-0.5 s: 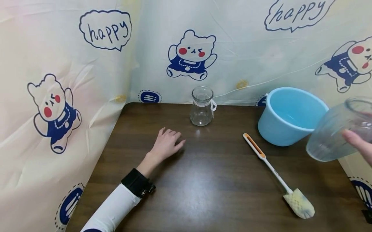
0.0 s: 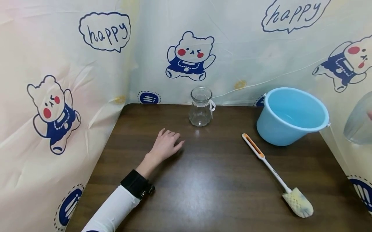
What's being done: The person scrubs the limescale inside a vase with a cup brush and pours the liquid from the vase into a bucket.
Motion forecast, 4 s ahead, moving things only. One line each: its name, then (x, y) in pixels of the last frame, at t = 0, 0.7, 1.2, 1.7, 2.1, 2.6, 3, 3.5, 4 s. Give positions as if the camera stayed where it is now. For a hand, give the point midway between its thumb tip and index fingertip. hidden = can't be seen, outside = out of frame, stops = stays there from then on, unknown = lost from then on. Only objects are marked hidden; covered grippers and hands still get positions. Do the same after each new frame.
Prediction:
large ribbed clear glass vase: hidden (336, 88) (328, 93) (327, 92) (336, 96) (344, 116) (310, 122) (264, 114) (239, 107)

